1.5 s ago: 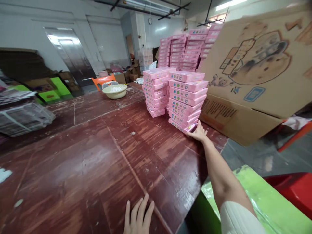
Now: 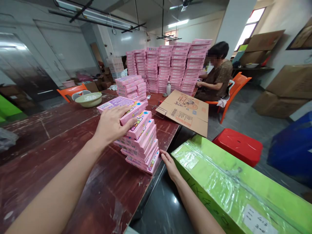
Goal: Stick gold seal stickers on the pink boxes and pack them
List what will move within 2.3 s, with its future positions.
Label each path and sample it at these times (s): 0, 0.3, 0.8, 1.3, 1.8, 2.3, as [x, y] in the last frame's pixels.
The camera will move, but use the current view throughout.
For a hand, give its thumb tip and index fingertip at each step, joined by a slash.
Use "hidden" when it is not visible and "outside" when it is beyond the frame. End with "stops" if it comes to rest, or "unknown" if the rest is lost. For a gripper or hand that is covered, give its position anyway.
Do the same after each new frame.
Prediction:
stack of pink boxes: [138, 135] [137, 136] [137, 137] [137, 132] [142, 130] [143, 128]
right hand: [162, 154]/[159, 150] [160, 156]/[158, 151] [156, 161]/[158, 153] [195, 142]/[198, 144] [208, 136]/[202, 138] [194, 127]/[191, 126]

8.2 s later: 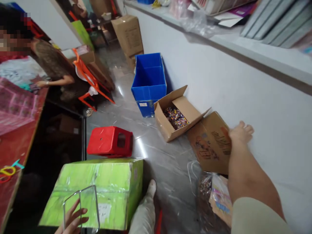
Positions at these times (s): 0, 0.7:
metal wire frame: [81, 211] outside
left hand: [85, 211]/[77, 195] outside
right hand: [228, 124]/[233, 123] outside

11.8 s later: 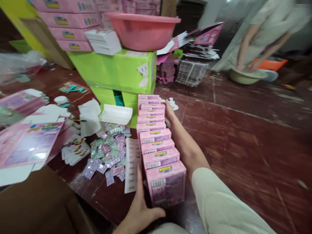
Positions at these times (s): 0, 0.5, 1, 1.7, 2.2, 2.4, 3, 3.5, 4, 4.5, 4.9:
stack of pink boxes: [156, 144] [159, 155] stops
sheet of gold seal stickers: [132, 164] [125, 149] outside outside outside outside [173, 224] [164, 225] [152, 233] [150, 203] [148, 190]
left hand: [162, 206]/[137, 167] [120, 163]/[113, 150] outside outside outside [143, 230]/[138, 219] [151, 222]/[147, 212] [140, 220]/[136, 212] [126, 223]/[123, 217] [124, 197]/[121, 193] [124, 180]/[123, 179]
right hand: [157, 99]/[156, 104] [233, 175]/[217, 169] outside outside outside/[205, 231] outside/[204, 228] [202, 233]/[203, 224] [213, 233]/[200, 203] [193, 207]/[193, 203] [170, 174]/[167, 170] [170, 164]/[170, 164]

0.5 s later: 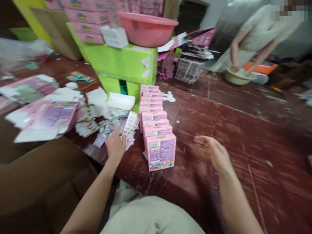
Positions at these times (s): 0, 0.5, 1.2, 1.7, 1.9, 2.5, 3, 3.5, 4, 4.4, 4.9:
sheet of gold seal stickers: [130, 125] [157, 180] [165, 184] [163, 183] [162, 175] [163, 167] [157, 169] [149, 173] [148, 156] [148, 149] [147, 141]
left hand: [125, 134]/[120, 125] [130, 183]/[135, 167] [143, 178]/[138, 173] [144, 178]/[141, 171] [143, 166]/[139, 165] [149, 165]/[146, 163] [141, 163]/[138, 161] [131, 164]/[129, 164] [130, 150]/[128, 150] [130, 141]/[129, 142] [130, 135]/[129, 136]
right hand: [209, 139]/[200, 139] [168, 182]/[166, 156] [189, 178]/[188, 176] [186, 178]/[185, 172] [185, 171]/[185, 172] [182, 168]/[184, 168] [189, 167]/[184, 157] [177, 148]/[178, 148] [164, 138]/[163, 137] [164, 128]/[164, 128] [161, 128]/[158, 128]

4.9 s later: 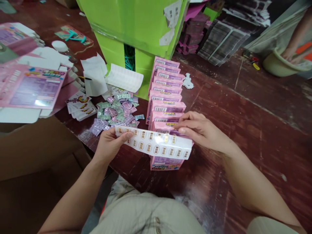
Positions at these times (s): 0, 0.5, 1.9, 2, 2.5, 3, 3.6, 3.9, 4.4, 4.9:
sheet of gold seal stickers: [155, 143] [152, 136] [161, 120] [161, 118] [160, 117] [168, 106] [166, 104] [167, 105] [172, 97] [170, 95]
left hand: [132, 133]/[130, 133] [132, 127]/[129, 128] [145, 109]/[142, 111] [147, 107]/[143, 109] [144, 106]/[142, 107] [154, 98]/[152, 98] [148, 90]/[147, 98] [148, 91]/[147, 97] [156, 83]/[152, 91] [155, 79]/[153, 88]
right hand: [177, 132]/[172, 129] [172, 116]/[174, 115] [172, 105]/[168, 104] [171, 111]/[169, 109] [167, 94]/[169, 92] [165, 100]/[169, 102] [174, 82]/[174, 83] [166, 86]/[168, 83] [169, 82]/[169, 85] [170, 78]/[171, 77]

